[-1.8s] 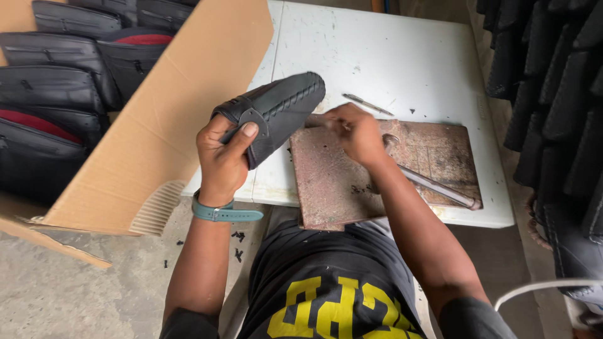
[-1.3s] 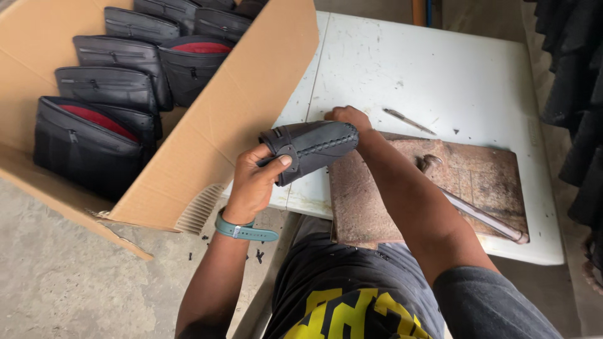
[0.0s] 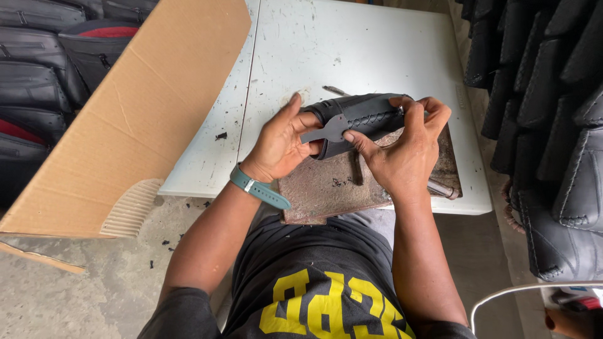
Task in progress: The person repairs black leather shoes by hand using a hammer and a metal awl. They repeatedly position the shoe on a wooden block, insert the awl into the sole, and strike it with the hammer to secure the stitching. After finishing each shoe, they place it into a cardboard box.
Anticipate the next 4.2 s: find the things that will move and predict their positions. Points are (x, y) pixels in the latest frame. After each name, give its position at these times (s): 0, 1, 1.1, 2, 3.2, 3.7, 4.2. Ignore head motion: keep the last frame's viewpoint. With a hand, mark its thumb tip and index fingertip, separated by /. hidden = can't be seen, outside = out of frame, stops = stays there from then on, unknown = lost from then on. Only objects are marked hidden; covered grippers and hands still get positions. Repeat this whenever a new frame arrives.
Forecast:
black leather pouch with red lining: (356, 120) (355, 126) (354, 127) (354, 129) (311, 122) (311, 123) (309, 113)
small flat grey template piece: (330, 131) (331, 132) (331, 133) (332, 131) (332, 144) (334, 146) (305, 127)
rusty metal awl punch: (402, 111) (403, 127) (402, 128) (416, 128) hidden (341, 151) (321, 151)
left hand: (294, 101)/(331, 121) (330, 135)/(335, 128) (330, 135)/(335, 128) (335, 133)/(336, 122) (332, 149)/(331, 141) (334, 150)/(332, 147) (308, 124)/(306, 120)
right hand: (341, 139)/(400, 106) (356, 138)/(392, 114) (356, 138)/(391, 115) (380, 144)/(402, 115) (348, 155)/(346, 155) (347, 154)/(346, 145) (322, 156)/(323, 146)

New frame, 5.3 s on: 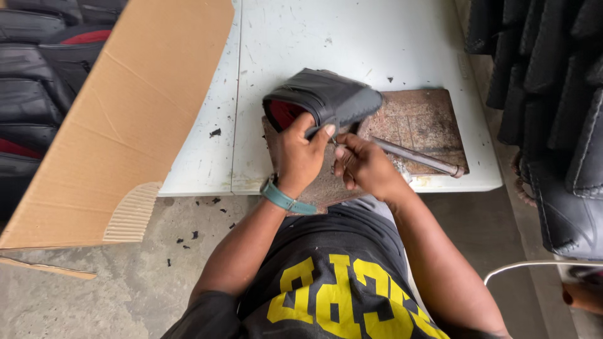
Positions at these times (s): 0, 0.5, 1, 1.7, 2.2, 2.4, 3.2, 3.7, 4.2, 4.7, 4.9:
black leather pouch with red lining: (320, 102) (308, 103) (312, 101) (317, 131) (340, 83) (338, 107) (346, 112) (340, 115) (344, 112) stops
small flat grey template piece: (329, 125) (311, 121) (310, 109) (394, 108) (369, 129) (346, 145) (318, 139) (310, 123) (315, 123) (316, 118) (309, 128)
rusty metal awl punch: (335, 143) (338, 141) (341, 123) (426, 118) (403, 130) (382, 146) (354, 148) (399, 137) (404, 123) (334, 137) (335, 136)
left hand: (331, 126)/(327, 120) (316, 122)/(308, 121) (311, 109)/(306, 110) (260, 101)/(289, 105) (283, 87)/(308, 73) (295, 111)/(309, 112) (308, 148)/(321, 126) (313, 127)/(316, 118) (317, 127)/(322, 117) (320, 123)/(323, 118) (288, 113)/(312, 109)
right hand: (338, 153)/(331, 150) (327, 143)/(328, 152) (321, 123)/(322, 133) (412, 119)/(409, 128) (394, 134)/(392, 141) (367, 152)/(366, 158) (331, 147)/(331, 155) (381, 138)/(383, 131) (375, 121)/(399, 97) (319, 137)/(323, 122) (318, 138)/(321, 121)

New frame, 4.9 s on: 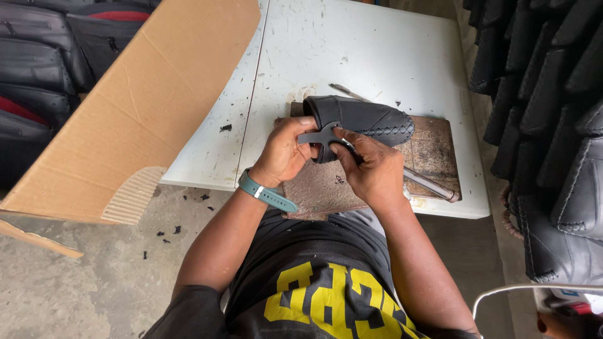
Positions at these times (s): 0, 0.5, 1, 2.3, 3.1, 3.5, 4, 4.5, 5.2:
black leather pouch with red lining: (358, 122) (353, 121) (359, 120) (352, 117) (311, 122) (313, 121) (314, 129) (309, 116) (314, 116)
small flat grey template piece: (325, 136) (327, 128) (334, 122) (324, 118) (333, 143) (342, 151) hidden hidden (332, 134)
rusty metal awl punch: (349, 147) (384, 144) (410, 142) (393, 139) (351, 153) (349, 155) (347, 164) (345, 172) (337, 155)
left hand: (308, 118)/(329, 119) (330, 133)/(333, 121) (334, 127)/(336, 113) (329, 123)/(329, 113) (332, 148)/(332, 142) (334, 157)/(336, 152) (340, 165)/(341, 161) (327, 140)/(321, 138) (332, 139)/(327, 136)
right hand: (332, 147)/(338, 131) (356, 145)/(369, 144) (405, 156)/(410, 134) (375, 141)/(377, 128) (345, 156)/(344, 147) (347, 161)/(345, 156) (358, 177)/(356, 161) (348, 181)/(349, 156) (335, 163)/(339, 156)

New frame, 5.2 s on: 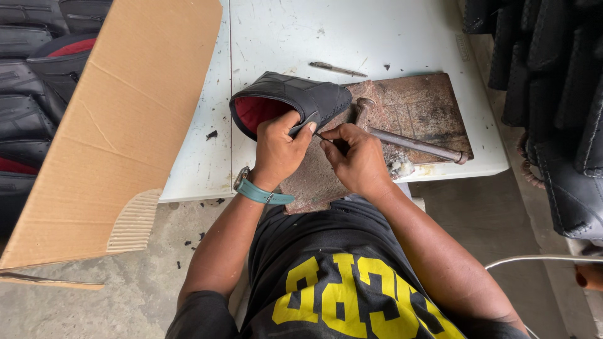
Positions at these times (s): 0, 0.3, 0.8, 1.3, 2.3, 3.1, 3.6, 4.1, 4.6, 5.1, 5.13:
black leather pouch with red lining: (290, 104) (290, 104) (297, 113) (296, 106) (293, 100) (325, 134) (316, 144) (282, 221) (242, 261) (264, 252) (264, 251)
small flat grey template piece: (310, 120) (311, 120) hidden hidden (333, 103) (380, 100) (404, 99) stops
rusty metal awl punch: (325, 138) (327, 140) hidden hidden hidden (361, 106) (314, 93) (318, 144) (306, 226) (326, 225) (327, 222)
worn reddish-brown work pad: (320, 165) (320, 165) (320, 165) (320, 165) (320, 165) (320, 165) (320, 165) (320, 165) (326, 145) (321, 141) (322, 141)
left hand: (315, 124)/(309, 122) (316, 125)/(309, 127) (334, 134)/(332, 130) (333, 129)/(329, 124) (300, 123)/(301, 121) (284, 127)/(272, 105) (303, 123)/(299, 118) (305, 157)/(310, 157) (283, 225)/(288, 224) (305, 224)/(308, 221) (305, 221)/(308, 218)
right hand: (325, 148)/(328, 139) (326, 147)/(326, 138) (345, 154)/(346, 150) (348, 159)/(336, 149) (352, 110)/(351, 119) (369, 101)/(369, 91) (302, 110)/(310, 87) (324, 261)/(326, 203) (408, 178)/(433, 162) (390, 195)/(405, 175) (383, 199)/(397, 180)

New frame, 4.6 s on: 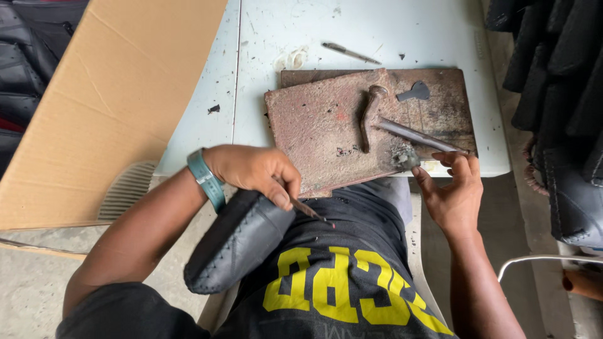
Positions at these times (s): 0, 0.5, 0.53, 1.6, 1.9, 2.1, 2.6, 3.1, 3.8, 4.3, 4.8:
black leather pouch with red lining: (240, 240) (261, 233) (262, 232) (256, 244) (265, 247) (276, 236) (260, 226) (286, 208) (289, 190) (285, 199) (281, 189)
rusty metal awl punch: (307, 210) (327, 211) (328, 209) (318, 226) (335, 227) (332, 186) (288, 170) (301, 148) (305, 178) (298, 157) (269, 115)
worn reddish-brown work pad: (334, 130) (330, 126) (331, 126) (322, 141) (334, 129) stops
left hand: (285, 208)/(289, 207) (305, 209)/(308, 206) (306, 206)/(308, 203) (300, 225)/(307, 218) (314, 227)/(319, 220) (317, 194)/(312, 190) (277, 177)/(271, 170) (287, 155)/(282, 157) (291, 191)/(284, 197) (285, 176)/(286, 180) (266, 131)/(273, 140)
right hand: (412, 172)/(439, 157) (391, 187)/(409, 169) (385, 190)/(400, 173) (309, 110)/(319, 77) (306, 241)/(305, 223) (305, 219)/(303, 222) (286, 223)/(307, 221) (309, 205)/(329, 204) (320, 187)/(337, 179) (292, 239)/(297, 177) (299, 223)/(290, 190)

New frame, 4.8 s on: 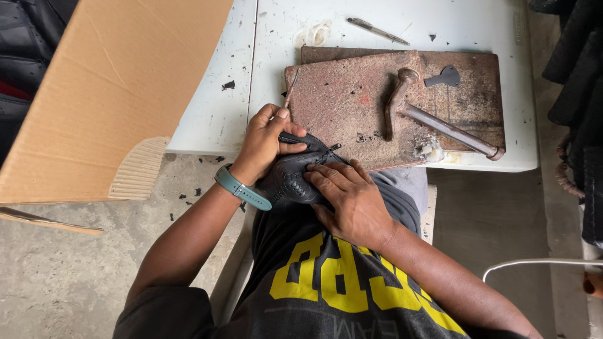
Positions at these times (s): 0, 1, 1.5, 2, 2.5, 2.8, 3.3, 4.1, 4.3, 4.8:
black leather pouch with red lining: (300, 173) (296, 176) (299, 181) (300, 186) (296, 178) (296, 175) (298, 187) (303, 191) (310, 188) (311, 187)
rusty metal awl punch: (289, 94) (273, 95) (289, 118) (313, 141) (300, 104) (293, 96) (302, 137) (315, 140) (319, 146) (329, 155)
metal hammer: (431, 121) (431, 121) (431, 121) (431, 121) (431, 121) (431, 121) (431, 121) (431, 121) (419, 114) (520, 77)
left hand: (286, 112)/(292, 121) (283, 116)/(287, 117) (293, 128)/(296, 115) (306, 159)/(311, 162) (310, 108)/(310, 111) (312, 112)/(303, 113) (314, 147)/(313, 146) (321, 161)/(316, 155) (323, 163)/(320, 159) (326, 169)/(324, 165)
right hand: (318, 210)/(311, 175) (324, 215)/(309, 176) (328, 207)/(315, 179) (330, 206)/(319, 188) (331, 206)/(319, 186) (331, 206)/(320, 183) (333, 208)/(320, 183) (344, 218)/(335, 186) (418, 124)/(436, 106) (481, 104)/(510, 93)

